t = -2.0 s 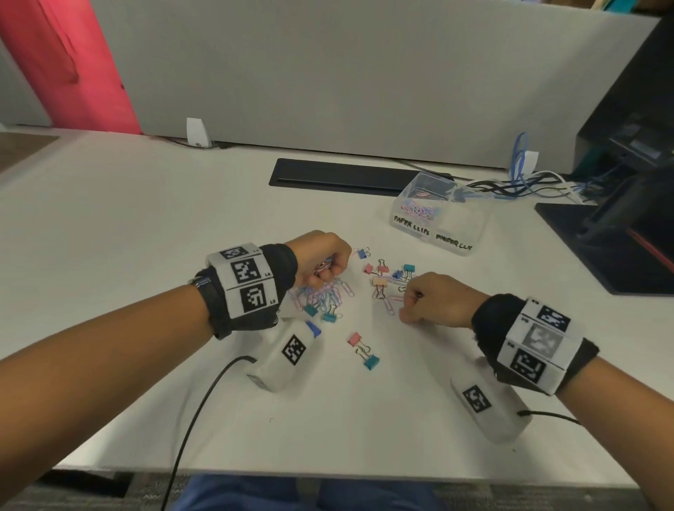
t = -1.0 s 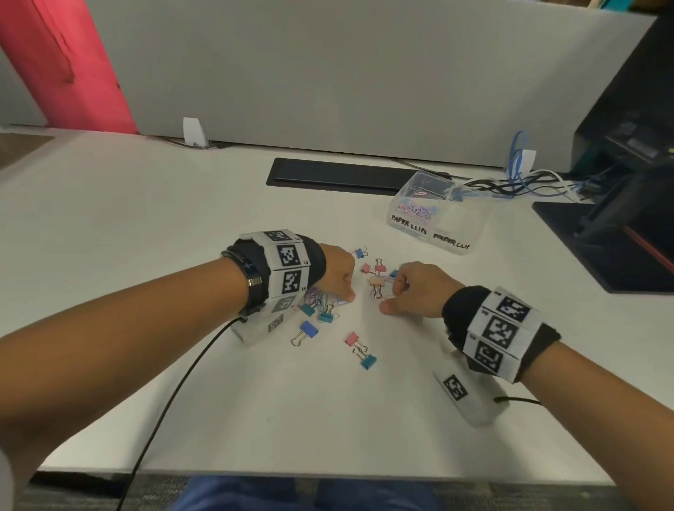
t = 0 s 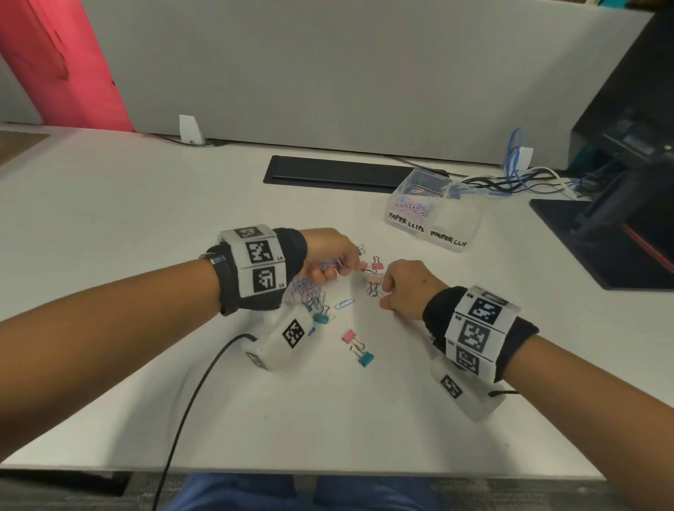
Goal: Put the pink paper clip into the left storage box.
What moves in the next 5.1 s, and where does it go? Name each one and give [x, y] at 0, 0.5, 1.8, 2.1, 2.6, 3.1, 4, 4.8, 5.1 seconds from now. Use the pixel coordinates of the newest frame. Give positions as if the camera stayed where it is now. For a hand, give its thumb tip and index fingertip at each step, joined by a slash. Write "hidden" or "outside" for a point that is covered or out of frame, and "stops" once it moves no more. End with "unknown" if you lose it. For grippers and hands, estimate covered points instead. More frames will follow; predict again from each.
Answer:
left hand: [352, 266]/[354, 270] [353, 305]/[336, 297] [374, 197]/[381, 202] [323, 274]/[334, 262] [323, 280]/[331, 274] [326, 269]/[324, 272] [327, 256]/[317, 269] [324, 255]/[311, 275] [325, 215]/[328, 216]
right hand: [380, 298]/[385, 287] [401, 292]/[402, 302] [406, 172]/[399, 175] [417, 207]/[401, 206] [406, 283]/[403, 263] [399, 287]/[395, 262] [383, 281]/[405, 270] [396, 277]/[405, 280] [397, 266]/[403, 277]

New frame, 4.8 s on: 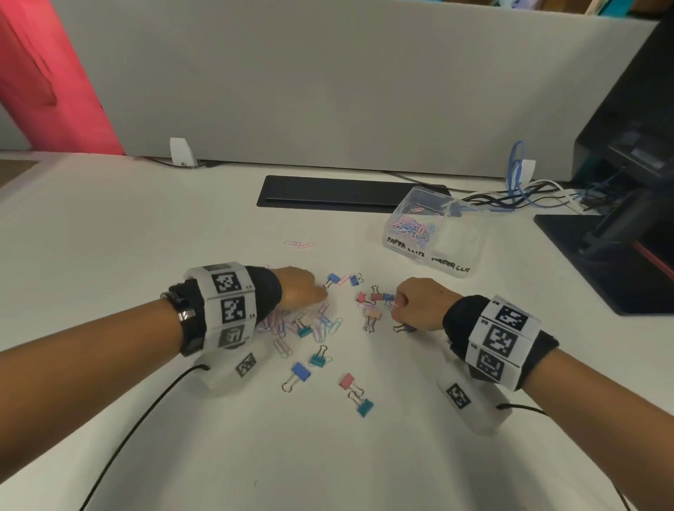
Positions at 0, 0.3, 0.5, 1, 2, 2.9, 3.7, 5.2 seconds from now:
pink paper clip: hidden [405, 307] [402, 276] [380, 278] hidden hidden hidden hidden
small bunch of pastel paper clips: hidden [317, 254] [320, 238] [320, 240] [322, 244] hidden [331, 245] hidden
left hand: [320, 288]/[306, 310] [318, 250]/[321, 253] [331, 220]/[322, 234] [324, 232]/[314, 238] [331, 239]/[328, 233] [341, 262]/[340, 277] [351, 231]/[353, 224] [298, 320]/[307, 310]
right hand: [397, 309]/[405, 314] [397, 297]/[403, 309] [394, 273]/[397, 271] [373, 273]/[369, 273] [369, 303]/[376, 303] [400, 259]/[394, 243] [410, 230]/[405, 229] [336, 324]/[324, 329]

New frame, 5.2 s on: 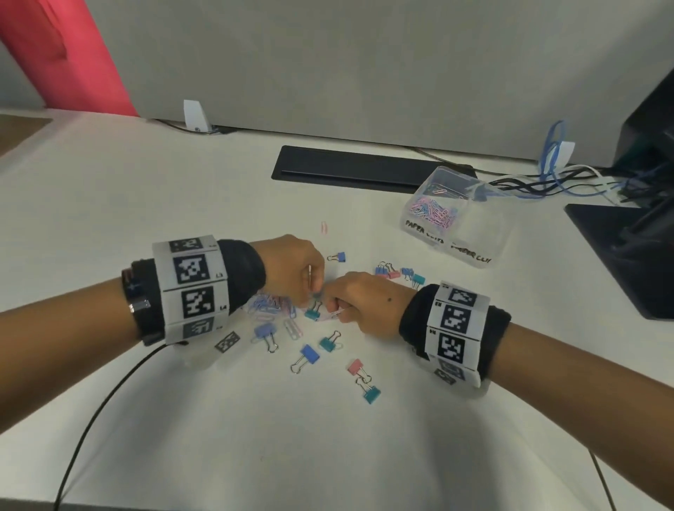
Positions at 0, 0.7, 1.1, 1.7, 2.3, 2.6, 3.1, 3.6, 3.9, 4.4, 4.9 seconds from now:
small bunch of pink and white paper clips: hidden [382, 279] [382, 276] [382, 271] hidden hidden hidden [439, 289] hidden hidden hidden
peach binder clip: [383, 309] [383, 309] [383, 309] [383, 309] [383, 309] [383, 309] [383, 309] [386, 310] [387, 311] [389, 307] [404, 308]
left hand: [309, 303]/[319, 293] [318, 316]/[322, 303] [310, 313]/[317, 309] [308, 271]/[321, 270] [312, 332]/[311, 319] [320, 304]/[307, 310] [322, 283]/[309, 275] [403, 315]/[384, 300] [384, 307]/[380, 300] [371, 309]/[356, 308] [370, 312]/[352, 310]
right hand: [347, 308]/[335, 313] [370, 271]/[357, 267] [376, 265]/[358, 262] [380, 267]/[367, 266] [352, 286]/[358, 297] [348, 306]/[343, 298] [365, 278]/[356, 283] [420, 257]/[427, 276] [401, 295]/[397, 306] [386, 301]/[392, 301] [387, 261]/[379, 280]

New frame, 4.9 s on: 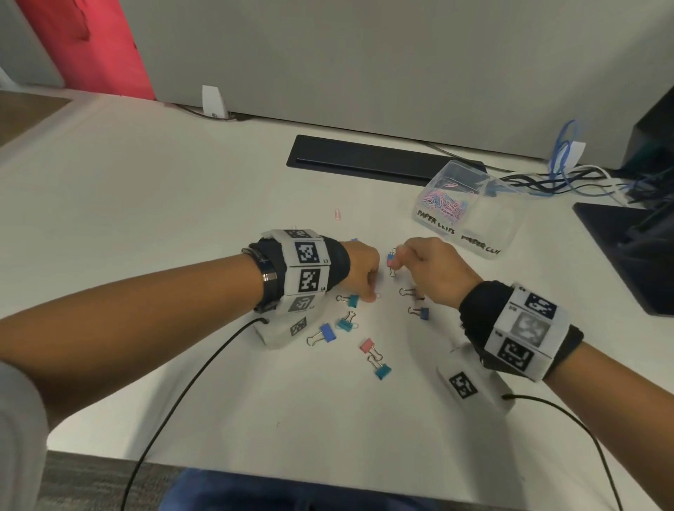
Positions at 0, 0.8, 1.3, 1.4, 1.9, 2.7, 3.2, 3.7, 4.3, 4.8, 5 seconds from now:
bunch of pink and blue paper clips: hidden hidden hidden hidden hidden [290, 241] [288, 236] hidden hidden [219, 244] [213, 228]
left hand: [381, 295]/[363, 293] [286, 256]/[274, 250] [292, 296]/[292, 263] [295, 289]/[294, 268] [285, 297]/[280, 276] [297, 239]/[291, 240] [315, 220]/[302, 232] [265, 270]/[235, 262] [255, 289]/[249, 286] [235, 243]/[225, 236] [223, 231]/[211, 214]
right hand: [401, 246]/[391, 265] [338, 260]/[329, 281] [284, 303]/[315, 269] [289, 301]/[310, 266] [312, 284]/[329, 287] [380, 228]/[404, 230] [432, 204]/[450, 210] [464, 155]/[456, 163] [339, 210]/[343, 191] [308, 219]/[309, 211] [313, 230]/[309, 220]

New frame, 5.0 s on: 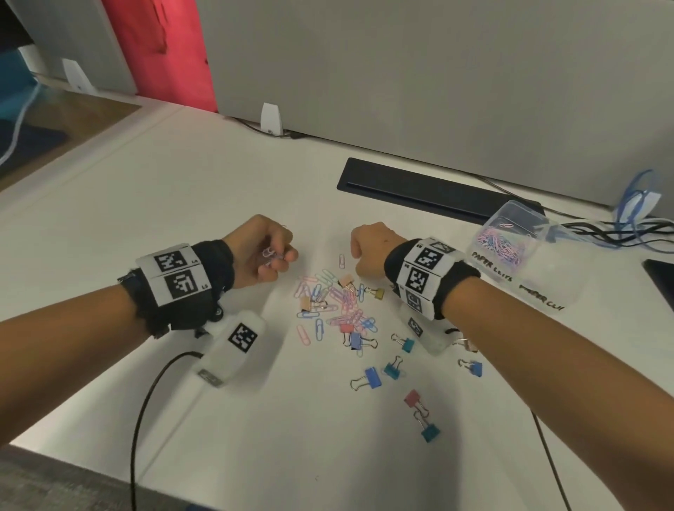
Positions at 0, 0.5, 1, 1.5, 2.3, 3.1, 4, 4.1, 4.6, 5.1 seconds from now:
bunch of pink and blue paper clips: [269, 253] hidden hidden hidden [298, 247] hidden hidden hidden [333, 209] [457, 209]
small bunch of pink and blue paper clips: hidden hidden hidden hidden hidden [348, 302] [348, 298] [354, 300] [360, 310] [487, 316]
left hand: [277, 256]/[270, 239] [323, 253]/[326, 269] [325, 285]/[330, 276] [337, 292]/[319, 291] [316, 254]/[310, 240] [317, 237]/[315, 225] [335, 298]/[335, 295] [342, 303]/[342, 302] [357, 207]/[360, 212] [473, 179]/[480, 198]
right hand: [362, 260]/[358, 249] [363, 230]/[355, 232] [341, 265]/[347, 260] [358, 261]/[358, 267] [388, 286]/[380, 274] [403, 260]/[393, 263] [335, 312]/[342, 283] [338, 312]/[346, 286] [357, 312]/[357, 312] [464, 292]/[474, 307]

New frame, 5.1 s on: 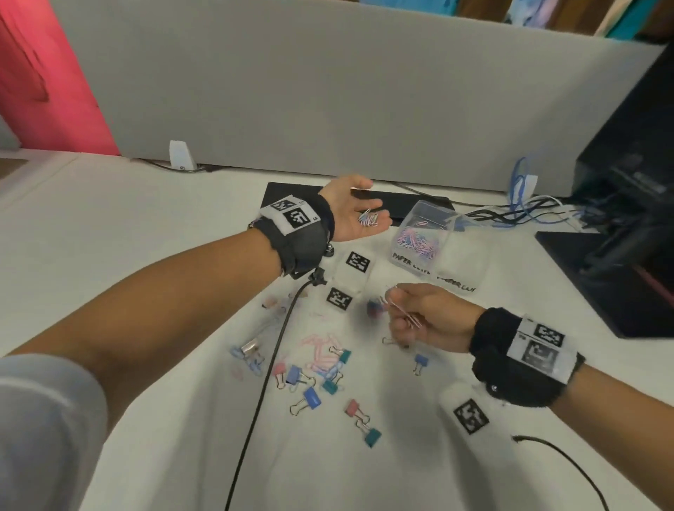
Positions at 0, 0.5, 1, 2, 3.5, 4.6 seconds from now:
small bunch of pink and blue paper clips: [404, 313] [450, 231] hidden hidden hidden hidden
left hand: [374, 189]/[386, 205] [416, 172]/[419, 213] [269, 274]/[283, 264] [271, 297]/[285, 288] [261, 285]/[260, 290] [237, 285]/[213, 300]
right hand: [386, 294]/[394, 306] [443, 230]/[438, 231] [424, 226]/[423, 230] [315, 320]/[309, 309] [303, 317]/[298, 324] [246, 340]/[244, 333]

